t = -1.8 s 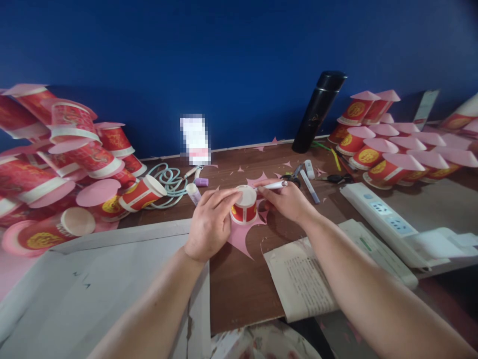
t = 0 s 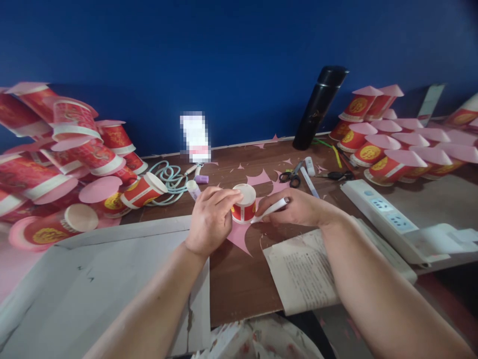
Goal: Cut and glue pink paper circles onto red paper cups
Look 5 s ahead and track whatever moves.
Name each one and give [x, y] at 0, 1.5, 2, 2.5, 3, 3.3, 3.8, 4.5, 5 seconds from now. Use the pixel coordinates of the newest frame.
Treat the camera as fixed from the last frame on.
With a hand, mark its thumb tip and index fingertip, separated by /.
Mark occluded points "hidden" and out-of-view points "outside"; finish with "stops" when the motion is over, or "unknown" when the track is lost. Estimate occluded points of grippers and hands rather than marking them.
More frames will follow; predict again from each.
white marker pen: [270, 209] [274, 190] [272, 186] [270, 183] [264, 179] [259, 178] [251, 174] [239, 176] [232, 178]
right hand: [265, 220]/[256, 216] [264, 199]/[266, 205] [262, 191]/[271, 202] [259, 189]/[266, 198] [255, 187]/[259, 195] [248, 187]/[256, 194] [239, 187]/[248, 190] [231, 191]/[241, 189] [230, 194]/[239, 191]

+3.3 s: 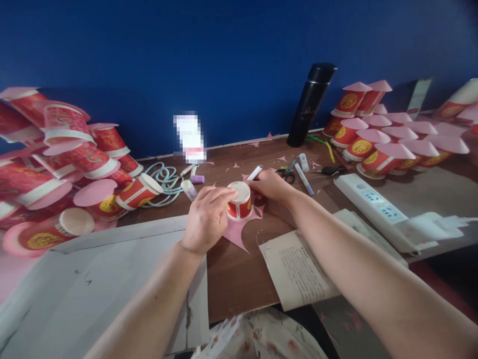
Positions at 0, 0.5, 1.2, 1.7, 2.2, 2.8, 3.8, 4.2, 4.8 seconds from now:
white marker pen: [253, 176] [246, 172] [233, 174] [226, 177] [218, 181] [245, 152] [245, 236] [244, 235] [257, 230]
right hand: [243, 185]/[251, 192] [234, 185]/[243, 188] [226, 190]/[236, 187] [225, 193]/[235, 189] [224, 194]/[228, 194] [237, 154]/[240, 163] [246, 231]/[231, 224] [250, 232]/[234, 226] unknown

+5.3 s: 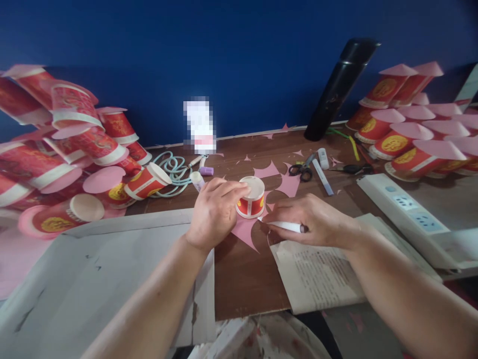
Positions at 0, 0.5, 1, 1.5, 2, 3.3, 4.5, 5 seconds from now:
red paper cup: [251, 196] [251, 196] [251, 197] [251, 197] [228, 174] [237, 156] stops
white marker pen: [286, 226] [295, 211] [307, 195] [322, 177] [319, 178] [296, 186] [249, 198] [249, 199]
left hand: [232, 195]/[250, 191] [232, 196]/[251, 191] [231, 199]/[251, 191] [242, 195]/[235, 163] [242, 187]/[197, 150] [234, 198]/[244, 188] [226, 230]/[233, 228] [226, 231]/[233, 229]
right hand: [274, 228]/[264, 227] [282, 220]/[270, 213] [288, 200]/[282, 201] [304, 175]/[295, 179] [298, 176]/[291, 180] [281, 185]/[275, 187] [241, 201]/[237, 199] [240, 202]/[237, 201]

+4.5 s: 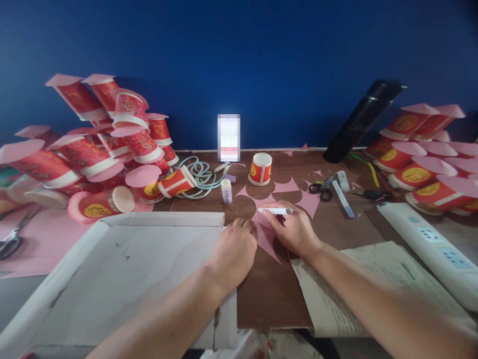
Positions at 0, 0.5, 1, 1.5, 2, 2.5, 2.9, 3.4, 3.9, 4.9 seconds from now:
white marker pen: [274, 210] [273, 211] [274, 212] [275, 213] [275, 214] [276, 214] [281, 212] [330, 182] [337, 180] [313, 193]
left hand: [249, 238]/[254, 238] [249, 239]/[254, 238] [250, 238]/[254, 239] [249, 238]/[254, 239] [249, 239]/[254, 239] [249, 239]/[254, 239] [249, 239]/[253, 241] [249, 234]/[255, 236] [256, 232]/[254, 214] [252, 227]/[250, 232]
right hand: [267, 211]/[262, 210] [265, 213]/[261, 211] [266, 213]/[261, 212] [266, 214]/[261, 214] [266, 215]/[260, 216] [265, 216]/[261, 218] [270, 211]/[264, 211] [316, 184]/[325, 166] [323, 181]/[331, 165] [303, 191]/[298, 180]

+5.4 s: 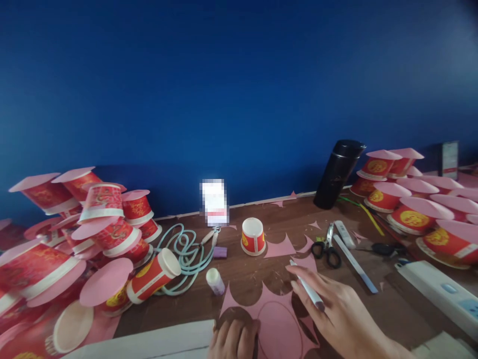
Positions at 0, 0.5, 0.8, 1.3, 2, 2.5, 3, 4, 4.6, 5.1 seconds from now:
white marker pen: [307, 285] [300, 298] [299, 312] [305, 304] [329, 304] [287, 290] stops
pink paper sheet with scalloped edges: [276, 326] [276, 326] [279, 346] [280, 346] [289, 342] [291, 330] [290, 331] [284, 327] [270, 320] [249, 319]
black-handled scissors: [327, 247] [327, 247] [327, 247] [327, 247] [327, 247] [327, 247] [326, 247] [320, 260] [330, 275] [326, 332]
right hand: [300, 287]/[286, 268] [299, 302]/[282, 281] [291, 320]/[281, 292] [297, 309]/[286, 286] [303, 297]/[297, 274] [307, 263]/[304, 243] [322, 255]/[331, 263] [337, 277]/[316, 265] [352, 305]/[316, 272] outside/[317, 335]

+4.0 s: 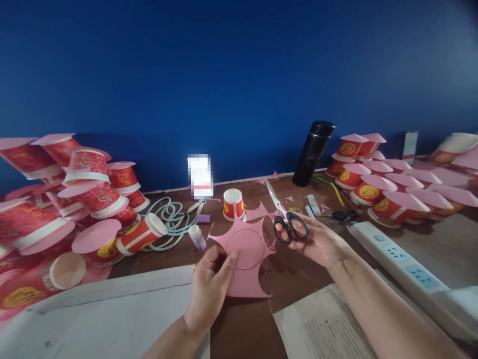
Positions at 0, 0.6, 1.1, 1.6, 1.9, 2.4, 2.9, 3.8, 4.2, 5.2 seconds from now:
pink paper sheet with scalloped edges: [245, 251] [235, 244] [219, 240] [225, 241] [231, 242] [232, 241] [237, 243] [241, 248] stops
black-handled scissors: [285, 216] [289, 225] [282, 265] [273, 250] [270, 246] stops
left hand: [236, 252]/[233, 262] [227, 247]/[220, 260] [213, 244]/[209, 251] [220, 246]/[218, 250] [227, 248]/[219, 269] [226, 248]/[220, 263] stops
right hand: [293, 224]/[280, 219] [298, 238]/[279, 223] [283, 283]/[275, 267] [270, 262]/[266, 251] [264, 258]/[262, 249] [269, 253]/[266, 246] [276, 259]/[266, 252] [271, 261]/[267, 250] stops

